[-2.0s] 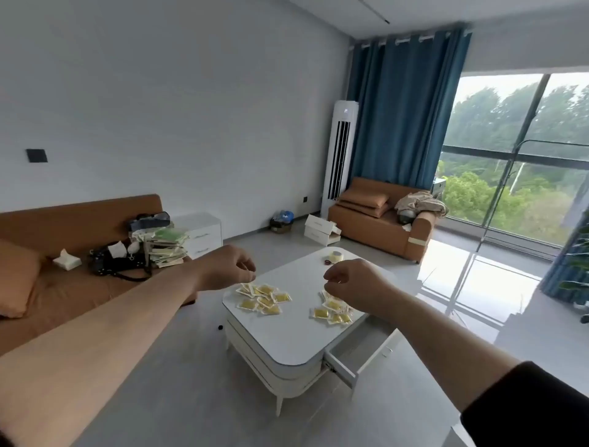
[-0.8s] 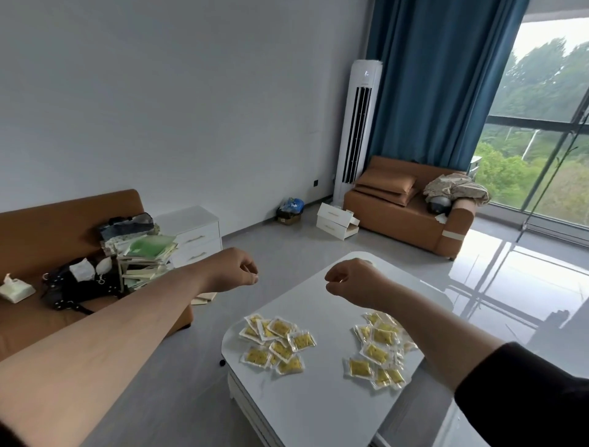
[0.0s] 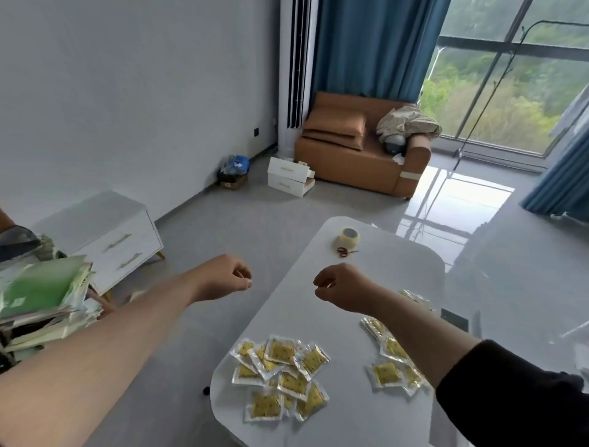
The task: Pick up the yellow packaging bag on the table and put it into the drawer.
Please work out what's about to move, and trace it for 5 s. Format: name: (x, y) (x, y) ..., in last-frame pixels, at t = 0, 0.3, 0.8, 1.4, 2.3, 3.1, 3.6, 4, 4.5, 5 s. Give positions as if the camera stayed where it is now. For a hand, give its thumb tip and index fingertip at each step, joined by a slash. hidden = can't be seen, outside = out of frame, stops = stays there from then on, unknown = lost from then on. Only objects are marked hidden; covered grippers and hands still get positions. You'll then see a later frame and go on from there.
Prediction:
yellow packets in clear wrappers: (283, 351) (283, 351) (283, 351) (285, 352) (270, 334) (242, 356) (266, 354) (269, 357) (270, 352) (272, 344)
yellow packets in clear wrappers: (313, 359) (313, 359) (313, 359) (308, 361) (317, 358) (283, 349) (301, 344) (304, 348) (309, 349) (313, 344)
left hand: (251, 281)/(251, 278) (257, 290)/(258, 288) (271, 324)/(273, 322) (286, 356)/(285, 340) (270, 338)/(266, 335) (245, 357)/(240, 356) (266, 355)/(257, 361) (271, 360)/(251, 364) (275, 355)/(260, 362) (276, 342)/(264, 346)
right hand: (318, 292)/(315, 286) (314, 307)/(311, 301) (306, 338)/(300, 331) (308, 356)/(302, 344) (320, 358)/(319, 353) (282, 345)/(284, 343) (300, 342)/(309, 327) (304, 347)/(305, 342) (309, 348)/(311, 343) (313, 343)/(314, 339)

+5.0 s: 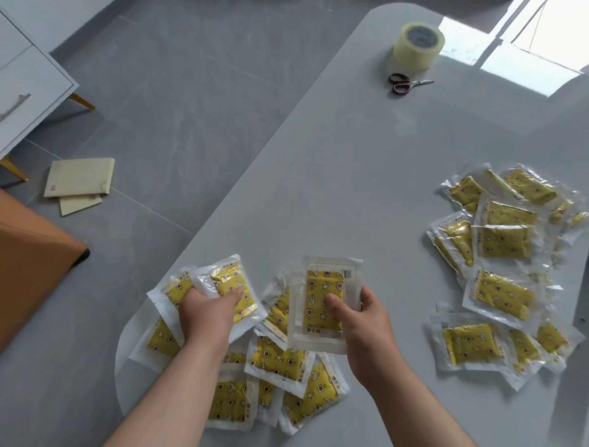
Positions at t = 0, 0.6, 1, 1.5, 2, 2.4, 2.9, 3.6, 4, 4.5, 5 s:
yellow packets in clear wrappers: (232, 291) (117, 172) hidden hidden hidden hidden hidden hidden hidden hidden hidden
yellow packets in clear wrappers: (324, 300) (419, 274) hidden hidden hidden hidden hidden hidden hidden hidden hidden
left hand: (242, 285)/(218, 291) (112, 194)/(135, 156) unknown
right hand: (325, 299)/(327, 289) (430, 301)/(442, 235) unknown

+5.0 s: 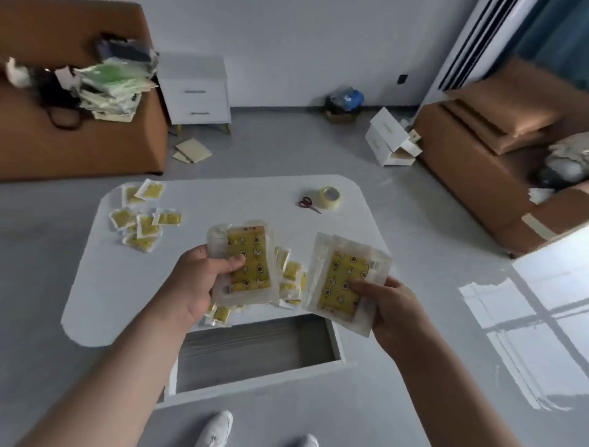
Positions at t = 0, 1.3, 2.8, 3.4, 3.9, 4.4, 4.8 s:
yellow packets in clear wrappers: (248, 259) (202, 316) (197, 360) (196, 348) (194, 352) stops
yellow packets in clear wrappers: (344, 283) (237, 316) (234, 357) (233, 350) (226, 350) (218, 350) (217, 352)
left hand: (246, 261)/(244, 250) (201, 317)/(198, 308) (198, 360)/(194, 356) (193, 348)/(177, 337) (186, 346)/(190, 340) (198, 366)/(197, 341) (197, 366)/(197, 334)
right hand: (349, 288)/(346, 275) (241, 313)/(238, 304) (239, 355)/(234, 352) (237, 350)/(233, 347) (227, 351)/(227, 347) (220, 345)/(230, 339) (215, 366)/(212, 341)

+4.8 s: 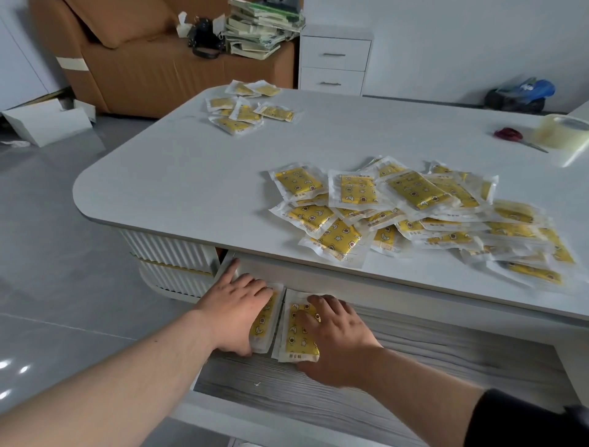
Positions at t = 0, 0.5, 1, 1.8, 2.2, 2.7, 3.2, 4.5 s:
left hand: (254, 345)/(273, 283) (264, 340)/(270, 286) (259, 346)/(269, 287) (257, 349)/(272, 284) (252, 349)/(274, 286) (247, 340)/(272, 285) (280, 335)/(283, 290) (292, 309)/(293, 284)
right hand: (291, 361)/(297, 307) (336, 314)/(337, 320) (317, 333)/(321, 304) (331, 322)/(323, 326) (295, 361)/(306, 298) (296, 358)/(298, 305) (356, 339)/(345, 310) (336, 308)/(331, 290)

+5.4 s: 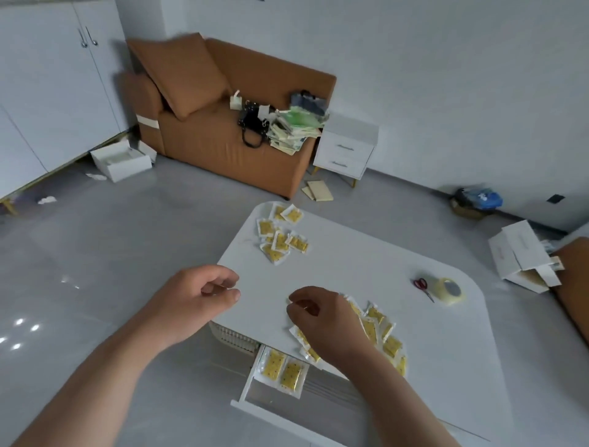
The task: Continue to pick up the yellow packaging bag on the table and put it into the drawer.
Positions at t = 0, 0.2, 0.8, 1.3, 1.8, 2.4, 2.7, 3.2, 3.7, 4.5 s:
left hand: (242, 293)/(242, 282) (176, 278)/(182, 271) (129, 182)/(141, 181) (138, 110)/(147, 113) (166, 82)/(172, 85) (208, 83)/(212, 82) (250, 94)/(254, 94) (293, 115)/(297, 114) (298, 160)/(302, 162) (287, 217)/(298, 226)
right hand: (293, 305)/(287, 296) (253, 286)/(250, 276) (203, 196)/(204, 194) (201, 138)/(203, 137) (212, 102)/(215, 103) (236, 112)/(238, 110) (276, 125)/(280, 127) (303, 139)/(307, 142) (291, 178)/(293, 184) (298, 233)/(302, 239)

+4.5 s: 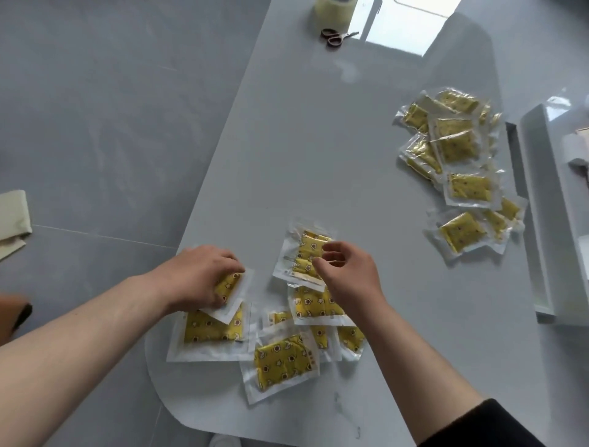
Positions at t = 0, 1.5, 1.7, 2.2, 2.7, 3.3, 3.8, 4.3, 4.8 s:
yellow packets in clear wrappers: (224, 289) (211, 323) (224, 320) (226, 334) (218, 338) (188, 312) hidden hidden hidden
yellow packets in clear wrappers: (310, 255) (337, 254) (339, 272) (320, 306) (323, 306) (358, 288) hidden hidden hidden
left hand: (227, 301)/(248, 263) (205, 323)/(218, 311) (215, 330)/(226, 305) (222, 335)/(225, 304) (206, 344)/(219, 320) (187, 309)/(208, 293) unknown
right hand: (315, 256)/(321, 246) (341, 250)/(343, 246) (343, 265)/(343, 264) (322, 297)/(314, 285) (331, 293)/(324, 283) (364, 292)/(355, 270) unknown

